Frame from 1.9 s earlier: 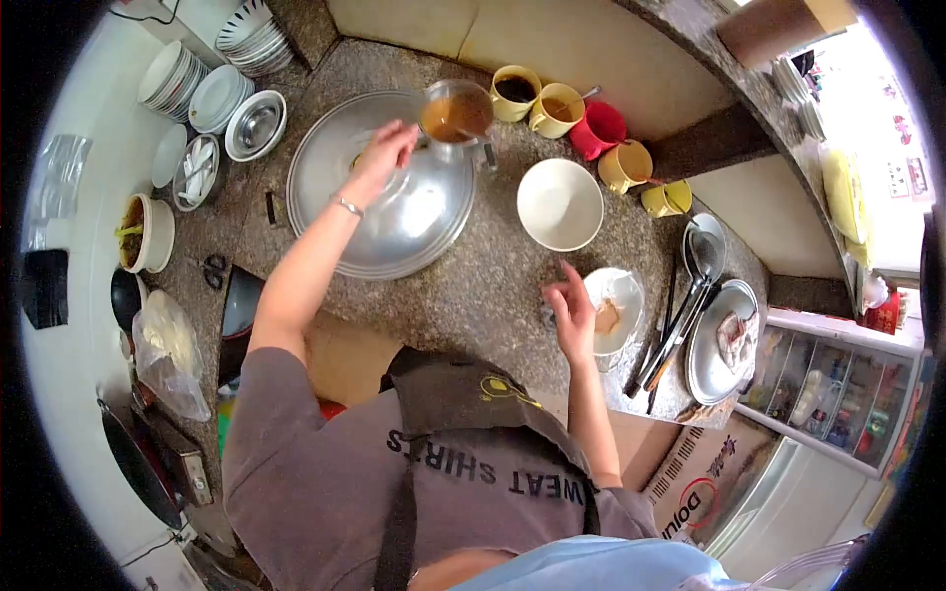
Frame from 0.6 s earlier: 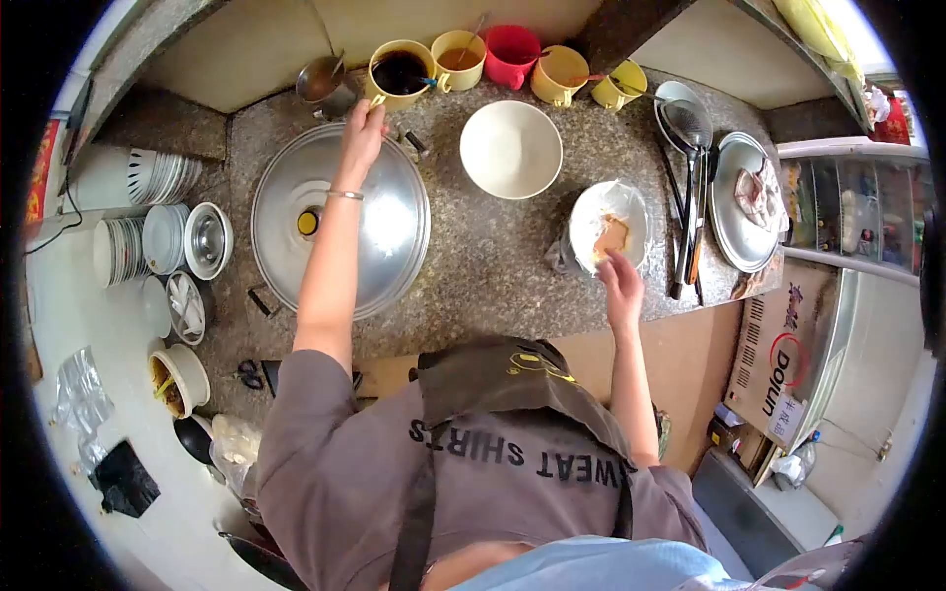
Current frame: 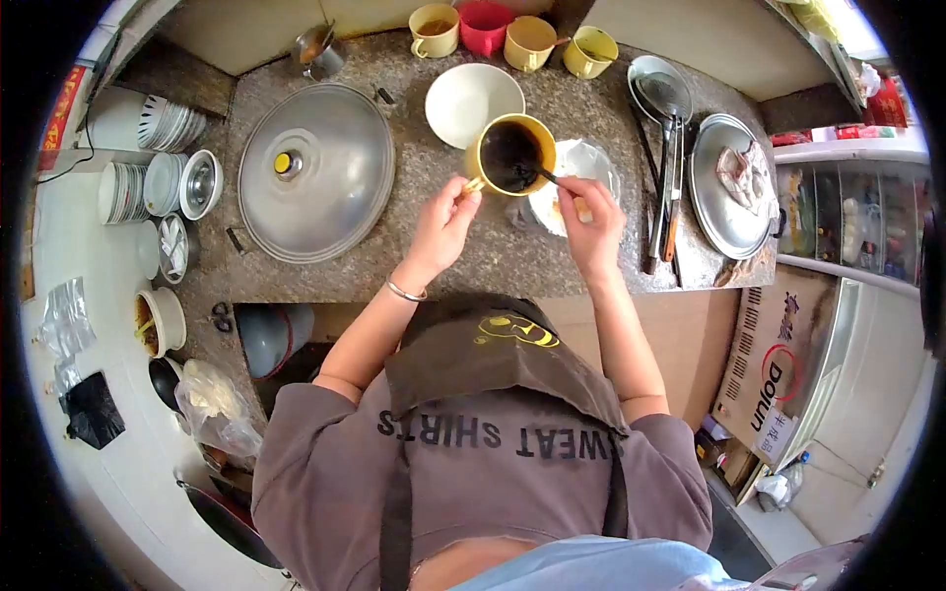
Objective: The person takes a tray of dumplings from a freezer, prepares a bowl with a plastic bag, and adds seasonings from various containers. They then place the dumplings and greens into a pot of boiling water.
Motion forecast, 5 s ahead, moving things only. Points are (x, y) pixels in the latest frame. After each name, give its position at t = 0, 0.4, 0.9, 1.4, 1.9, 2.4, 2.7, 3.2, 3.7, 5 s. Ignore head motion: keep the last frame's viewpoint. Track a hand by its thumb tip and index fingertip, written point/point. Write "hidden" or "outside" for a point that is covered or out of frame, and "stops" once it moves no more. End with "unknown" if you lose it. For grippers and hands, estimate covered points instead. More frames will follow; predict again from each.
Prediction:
yellow mug of dark sauce: (511, 155) (567, 191) (532, 192) (511, 186) (378, 56) (377, 32) stops
small black spoon: (550, 176) (611, 203) (629, 212) (589, 186) hidden hidden hidden hidden hidden hidden
large metal lid with yellow knob: (315, 173) (315, 173) (315, 173) (315, 173) (315, 173) (315, 173) (315, 173) (313, 171) (240, 226) (223, 317)
long black ladle: (661, 170) (661, 170) (661, 170) (661, 170) (661, 170) (661, 170) (661, 170) (674, 166) (491, 174) (366, 177)
left hand: (476, 196)/(474, 202) (524, 222)/(523, 221) (496, 225)/(498, 225) (470, 217)/(476, 218) (350, 86)/(358, 87) (366, 49)/(370, 53) (338, 74)/(322, 64) (294, 167)/(280, 151) (188, 236)/(178, 224) (180, 344)/(168, 332)
right hand: (563, 192)/(565, 182) (653, 244)/(656, 238) (667, 250)/(669, 246) (638, 225)/(639, 219) (517, 188)/(532, 150) (643, 280)/(653, 276) (652, 257)/(665, 252) (653, 261)/(665, 258) (498, 332)/(505, 334) (409, 284)/(401, 274)

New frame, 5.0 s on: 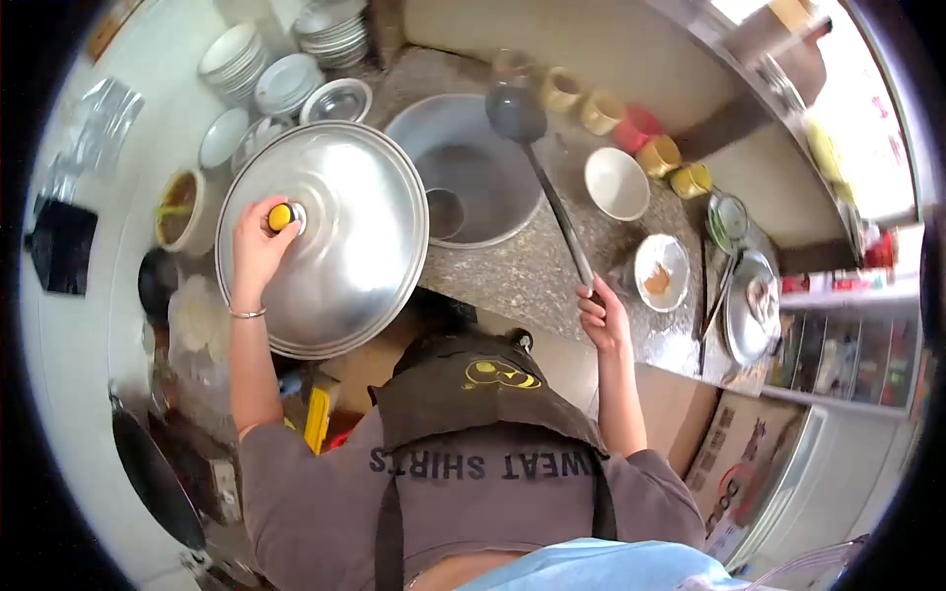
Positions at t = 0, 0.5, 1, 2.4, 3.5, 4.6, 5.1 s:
large metal lid with yellow knob: (322, 239) (433, 187) (446, 190) (332, 253) (474, 179) (452, 168) (474, 172)
long black ladle: (550, 192) (688, 321) (702, 339) (527, 215) (703, 349) (628, 235) (708, 328)
left hand: (294, 224)/(285, 202) (426, 163)/(428, 140) (444, 163)/(448, 141) (313, 239)/(305, 218) (482, 158)/(486, 140) (458, 142)/(460, 125) (473, 151)/(478, 135)
right hand: (600, 281)/(589, 273) (658, 406)/(666, 391) (653, 425)/(674, 416) (550, 242)/(548, 235) (662, 434)/(674, 422) (621, 350)/(634, 330) (667, 418)/(685, 407)

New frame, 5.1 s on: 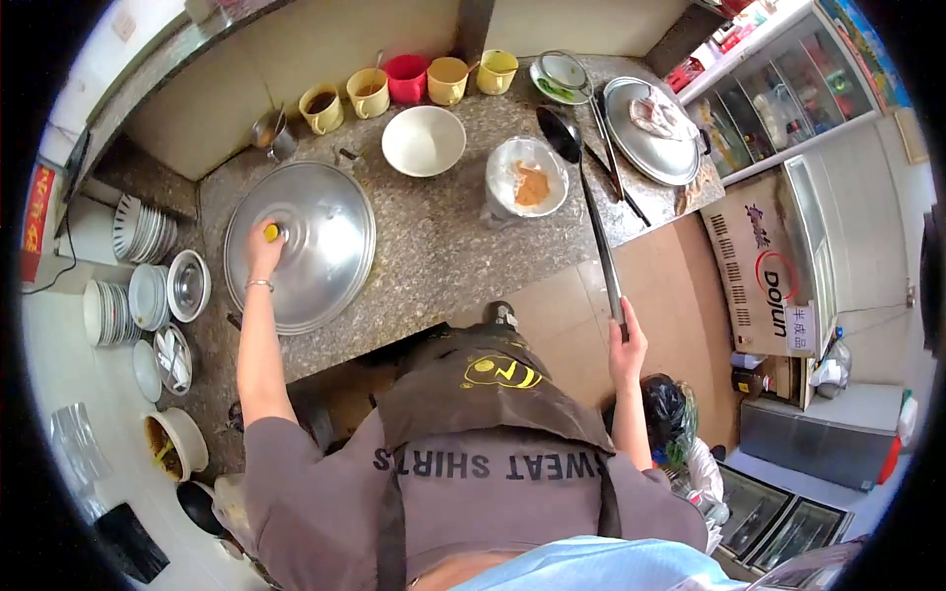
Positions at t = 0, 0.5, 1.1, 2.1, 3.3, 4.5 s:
long black ladle: (590, 207) (591, 134) (589, 144) stops
bunch of leafy greens: hidden hidden hidden hidden (584, 309) (754, 158)
left hand: (281, 236)/(274, 221) (373, 339)/(353, 341) (576, 381)/(565, 389) (612, 360)/(592, 372) (603, 391)/(597, 397) (687, 122)/(679, 105)
right hand: (615, 320)/(626, 298) (619, 206)/(625, 186) (588, 290)/(576, 278) (507, 210)/(502, 196) (582, 305)/(576, 312) (761, 155)/(748, 153)

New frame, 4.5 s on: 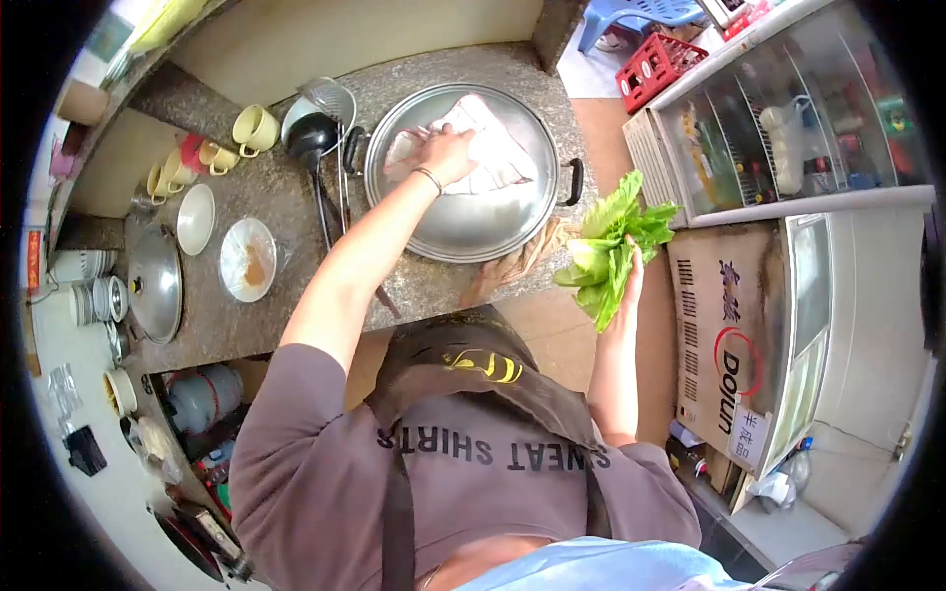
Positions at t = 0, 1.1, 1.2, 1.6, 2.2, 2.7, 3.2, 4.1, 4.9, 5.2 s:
bunch of leafy greens: (613, 244) (492, 141) (483, 139) (519, 110) (565, 175) (568, 324) (546, 354) hidden hidden hidden
plain steel pot lid: (461, 173) (185, 331) (186, 343) (192, 337) (228, 269) (430, 170) (459, 175) (462, 168) stops
white cloth with red trim: (470, 148) (147, 336) (149, 350) (154, 347) (181, 266) (438, 139) (469, 152) stops
yellow basket of wontons: hidden hidden hidden hidden hidden hidden hidden hidden (126, 38) (160, 11)
left hand: (472, 164)/(468, 132) (139, 355)/(123, 348) (141, 367)/(125, 361) (144, 367)/(131, 360) (163, 291)/(148, 272) (440, 152)/(431, 120) (472, 167)/(467, 131) (297, 450)/(301, 448) (120, 84)/(134, 82) (143, 28)/(147, 28)
right hand: (634, 240)/(606, 229) (500, 124)/(511, 112) (492, 119)/(504, 107) (514, 118)/(517, 121) (562, 167)/(557, 165) (585, 311)/(577, 319) (547, 344)/(544, 344) (323, 349)/(321, 349) (541, 371)/(539, 366) (548, 388)/(546, 384)

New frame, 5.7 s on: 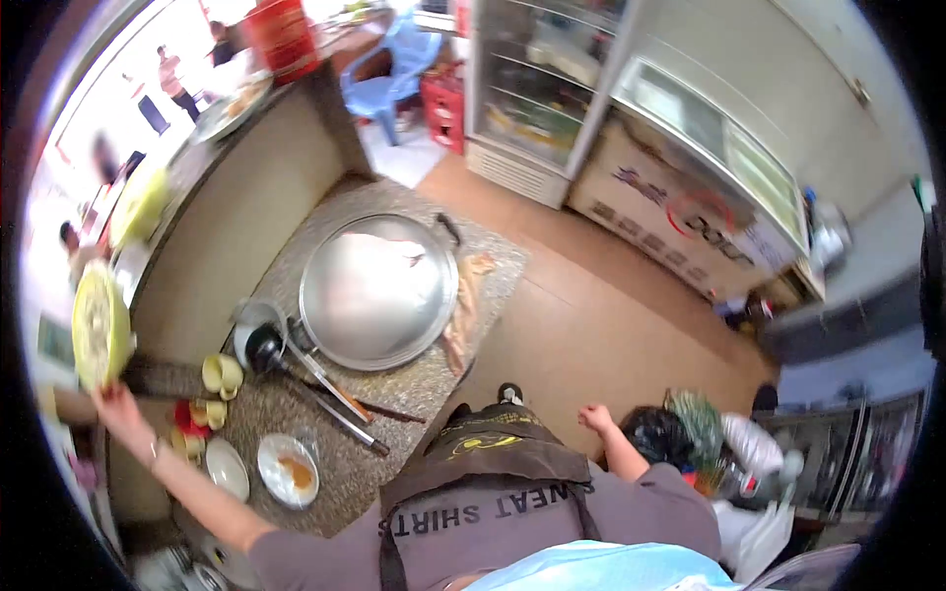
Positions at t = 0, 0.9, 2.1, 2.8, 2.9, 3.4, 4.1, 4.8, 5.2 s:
yellow basket of wontons: (100, 325) (686, 157) (700, 119) stops
clear glass freezer lid with lock: (676, 108) (676, 108) (676, 108) (692, 118) (694, 120) (699, 123) (705, 120) stops
left hand: (98, 379)/(99, 372) (676, 156)/(672, 147) (729, 134)/(728, 140) (745, 158)/(743, 156) stops
right hand: (580, 410)/(579, 415) (727, 344)/(724, 343) (801, 225)/(803, 232) (801, 226)/(803, 232) (801, 224)/(804, 230) (801, 220)/(803, 225) (757, 182)/(758, 179) (717, 154)/(714, 154) (771, 181)/(776, 181)

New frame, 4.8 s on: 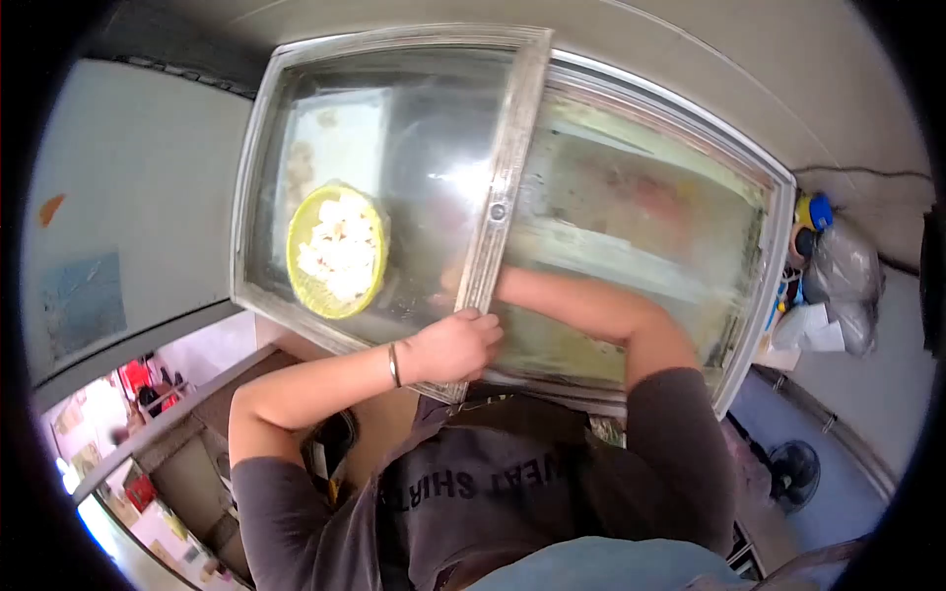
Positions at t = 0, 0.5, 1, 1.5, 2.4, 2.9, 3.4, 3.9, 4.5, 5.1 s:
clear glass freezer lid with lock: (384, 199) (385, 178) (404, 185) (405, 169) (400, 148) (405, 152) (394, 202) (358, 259) stops
taped glass freezer lid: (628, 244) (611, 256) (577, 245) (535, 206) stops
white tray of dumplings: hidden hidden (684, 284) (622, 259) (619, 262) (635, 255) (685, 267) (679, 281) (554, 244) (558, 249)
left hand: (478, 376)/(479, 360) (476, 363)/(475, 351) (489, 346)/(493, 342) (498, 315)/(499, 309) (493, 283)/(489, 292) (496, 282)/(493, 295) (490, 291)/(483, 298) (549, 341)/(555, 332) (463, 330)/(458, 321) (508, 279)/(498, 242)
right hand: (445, 284)/(444, 274) (685, 265)/(706, 262) (649, 303)/(662, 303) (647, 270)/(647, 273) (655, 270)/(654, 281) (659, 269)/(658, 274) (724, 293)/(720, 297) (750, 305)/(733, 289) (651, 238)/(637, 237) (630, 313)/(620, 304)

